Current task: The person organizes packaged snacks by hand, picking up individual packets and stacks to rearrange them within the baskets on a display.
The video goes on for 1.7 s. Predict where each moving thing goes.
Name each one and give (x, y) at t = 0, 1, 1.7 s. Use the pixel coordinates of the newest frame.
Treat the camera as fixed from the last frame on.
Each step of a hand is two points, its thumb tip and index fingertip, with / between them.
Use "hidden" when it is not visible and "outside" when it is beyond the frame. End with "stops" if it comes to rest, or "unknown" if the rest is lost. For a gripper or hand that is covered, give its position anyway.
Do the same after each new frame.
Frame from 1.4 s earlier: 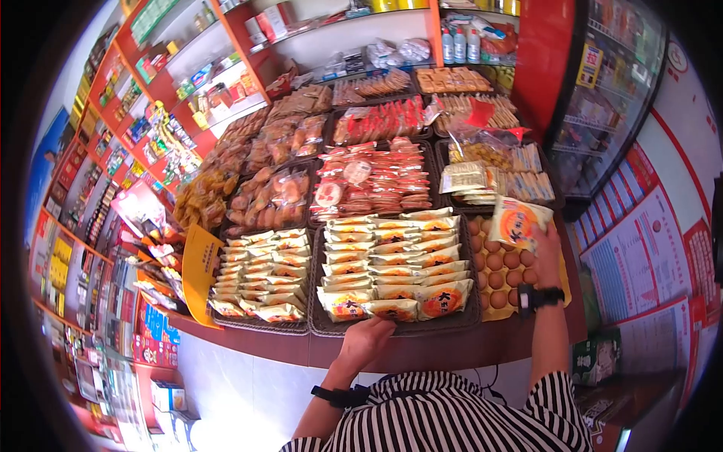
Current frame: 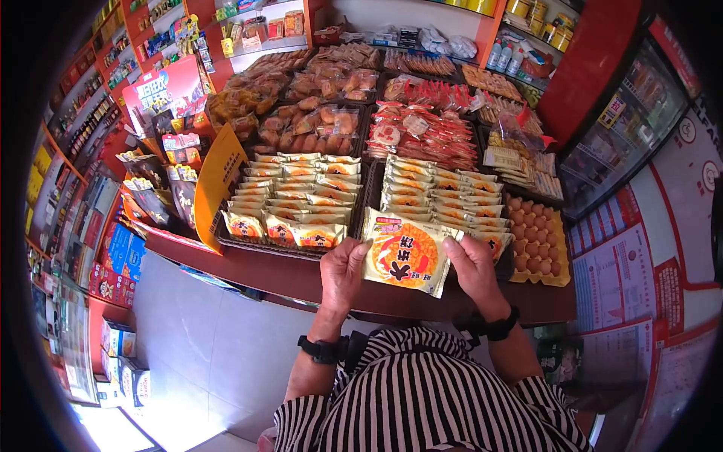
cream and orange rice cracker packet: (406, 254) (444, 223) (408, 246)
left hand: (368, 243)/(364, 256) (417, 236)/(407, 207) (385, 244)/(389, 232)
right hand: (447, 242)/(443, 246) (467, 227)/(464, 216) (437, 255)/(442, 250)

